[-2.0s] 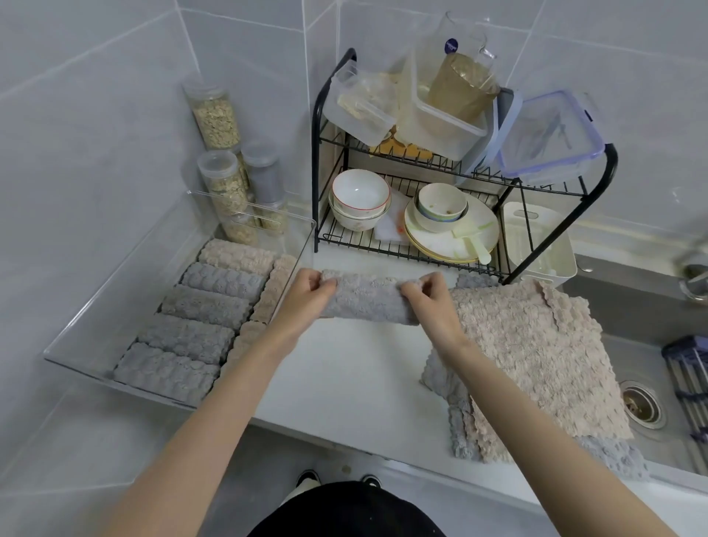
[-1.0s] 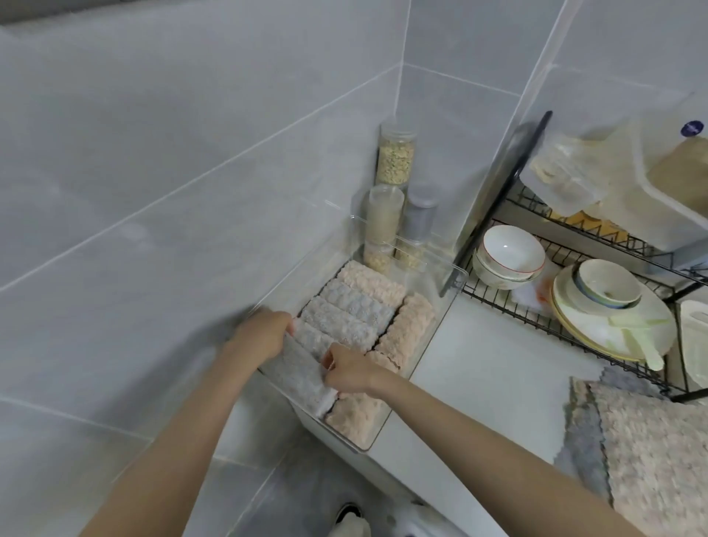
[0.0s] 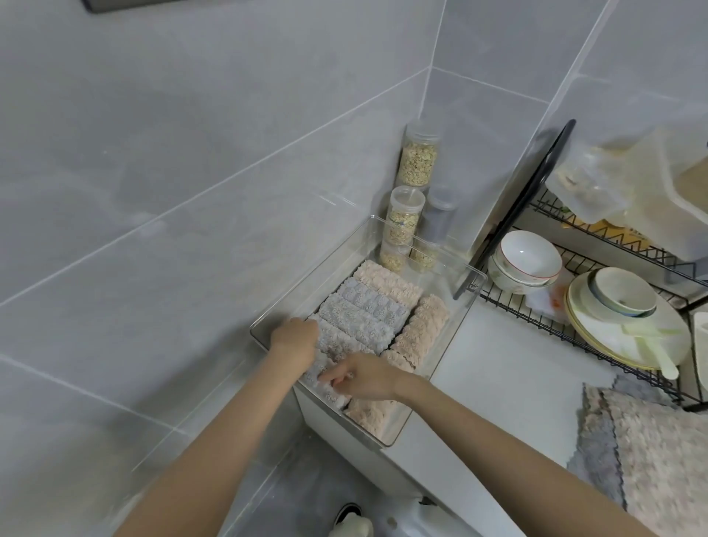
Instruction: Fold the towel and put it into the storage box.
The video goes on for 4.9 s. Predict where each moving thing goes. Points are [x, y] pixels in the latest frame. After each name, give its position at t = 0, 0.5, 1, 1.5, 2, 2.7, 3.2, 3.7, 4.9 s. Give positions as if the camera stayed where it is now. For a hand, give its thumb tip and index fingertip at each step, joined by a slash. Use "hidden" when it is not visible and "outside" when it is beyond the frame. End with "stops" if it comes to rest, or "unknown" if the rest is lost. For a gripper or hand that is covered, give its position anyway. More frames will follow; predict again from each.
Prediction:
pink textured towel: [664, 460] [664, 460] [664, 460] [705, 507] outside [568, 328] [517, 402] [491, 444] [503, 439]
left hand: [297, 349]/[307, 327] [403, 305]/[405, 291] [579, 380]/[586, 372] [610, 451]/[622, 436] [680, 462]/[707, 426] [556, 277]/[567, 259] [489, 421]/[481, 409] [449, 438]/[446, 417] [465, 415]/[479, 373]
right hand: [340, 385]/[321, 379] [450, 325]/[433, 318] [648, 440]/[635, 428] [666, 528]/[664, 529] outside outside [623, 480]/[609, 477] [584, 491]/[581, 493] [591, 420]/[603, 416]

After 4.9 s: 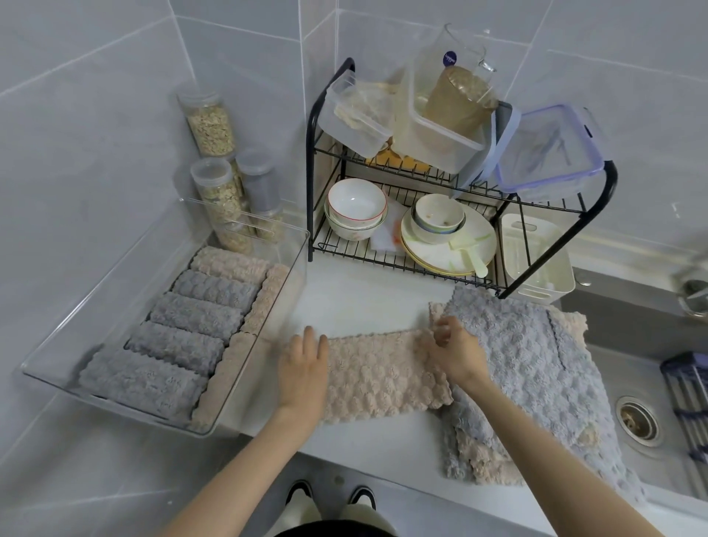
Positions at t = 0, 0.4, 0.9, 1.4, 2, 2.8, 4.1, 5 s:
pink textured towel: [378, 374] [362, 375] [360, 374] [353, 380] [355, 352] [358, 349] [352, 341] [353, 338]
left hand: [316, 369]/[322, 326] [370, 384]/[361, 349] [321, 385]/[342, 350] [335, 396]/[348, 367] [351, 386]/[357, 351] [331, 406]/[340, 395] [327, 374]/[308, 391] [324, 404]/[342, 378]
right hand: [424, 333]/[436, 326] [430, 374]/[446, 368] [429, 335]/[432, 335] [387, 342]/[378, 339] [390, 409]/[376, 385] [397, 405]/[393, 400] [384, 381]/[375, 368] [390, 394]/[373, 369]

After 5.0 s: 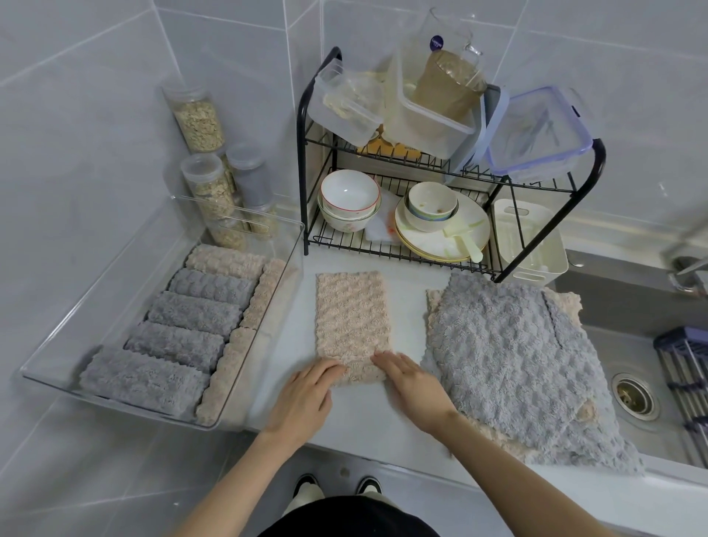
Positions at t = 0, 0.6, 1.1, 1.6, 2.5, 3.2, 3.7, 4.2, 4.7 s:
pink textured towel: [353, 327] [355, 331] [354, 328] [354, 330] [359, 343] [355, 343] [357, 344] [358, 345] [360, 366]
left hand: [327, 394]/[344, 368] [328, 357]/[309, 378] [328, 353]/[312, 375] [331, 363]/[322, 356] [334, 363]/[332, 359] [329, 348]/[318, 367] [332, 358]/[324, 349] [334, 365]/[342, 349] [330, 357]/[317, 364]
right hand: [391, 381]/[374, 357] [395, 353]/[397, 347] [366, 389]/[347, 357] [394, 383]/[376, 357] [394, 363]/[394, 361] [375, 379]/[352, 351] [406, 395]/[375, 354] [389, 365]/[376, 344] [385, 361]/[396, 364]

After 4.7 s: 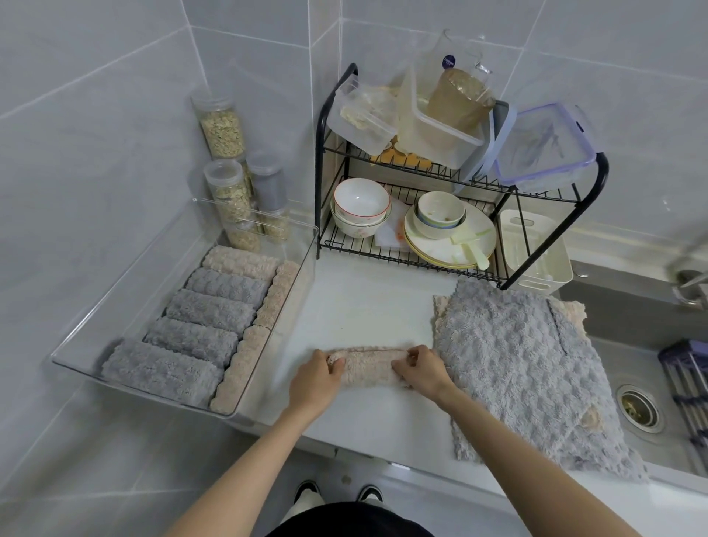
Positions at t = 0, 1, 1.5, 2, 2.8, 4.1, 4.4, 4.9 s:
pink textured towel: [368, 367] [342, 287] [215, 311] [199, 340] [207, 340] [186, 336] stops
gray textured towel: [515, 361] [515, 361] [515, 361] [515, 361] [515, 361] [508, 357] [510, 359] [507, 327]
left hand: [340, 357]/[326, 364] [305, 254]/[299, 261] [168, 276]/[174, 275] [148, 323]/[167, 302] [174, 319]/[177, 304] [432, 390]/[443, 371] [394, 397]/[422, 387] [440, 318]/[440, 317]
right hand: [393, 363]/[403, 366] [368, 273]/[372, 271] [225, 299]/[225, 289] [207, 325]/[206, 321] [220, 317]/[221, 318] [518, 423]/[510, 396] [528, 428]/[516, 407] [570, 366]/[570, 359]

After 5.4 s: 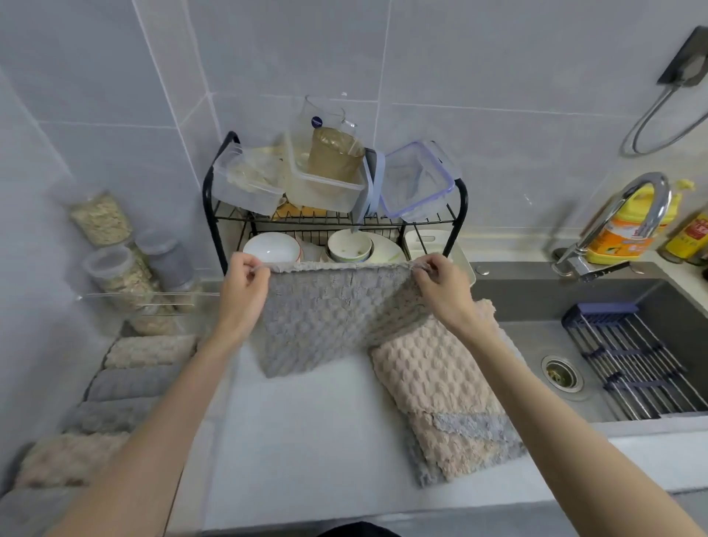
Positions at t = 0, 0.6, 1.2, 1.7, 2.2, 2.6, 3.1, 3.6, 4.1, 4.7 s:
gray textured towel: [337, 310] [307, 312] [321, 424] [322, 415] [322, 414] [323, 413] [316, 416] [315, 402] [311, 403] [311, 398]
left hand: [266, 265]/[265, 264] [220, 313]/[219, 310] [243, 442]/[248, 430] [230, 421]/[236, 397] [234, 414]/[236, 392] [310, 408]/[301, 382] [335, 420]/[334, 390] [276, 408]/[273, 384] [289, 454]/[275, 437] [306, 483]/[302, 447]
right hand: [419, 266]/[413, 268] [375, 288]/[375, 291] [373, 410]/[374, 412] [359, 364]/[362, 364] [362, 359]/[362, 357] [381, 366]/[391, 357] [374, 384]/[390, 400] [358, 350]/[353, 334] [315, 326]/[304, 319] [355, 470]/[339, 448]

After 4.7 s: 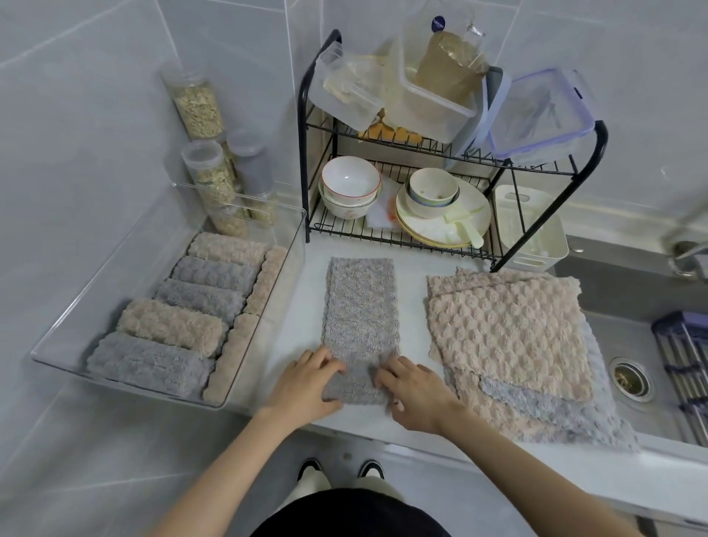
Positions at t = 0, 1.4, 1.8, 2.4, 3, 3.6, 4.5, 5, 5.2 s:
left hand: [346, 400]/[347, 368] [329, 358]/[309, 377] [330, 355]/[319, 369] [330, 375]/[341, 359] [335, 344]/[330, 347] [333, 336]/[321, 338] [334, 362]/[347, 348] [336, 346]/[332, 346] [331, 344]/[322, 345]
right hand: [392, 403]/[381, 380] [403, 354]/[405, 351] [388, 392]/[368, 366] [396, 380]/[384, 358] [408, 348]/[402, 341] [367, 397]/[359, 355] [400, 376]/[382, 346] [401, 350]/[405, 341] [401, 347]/[406, 344]

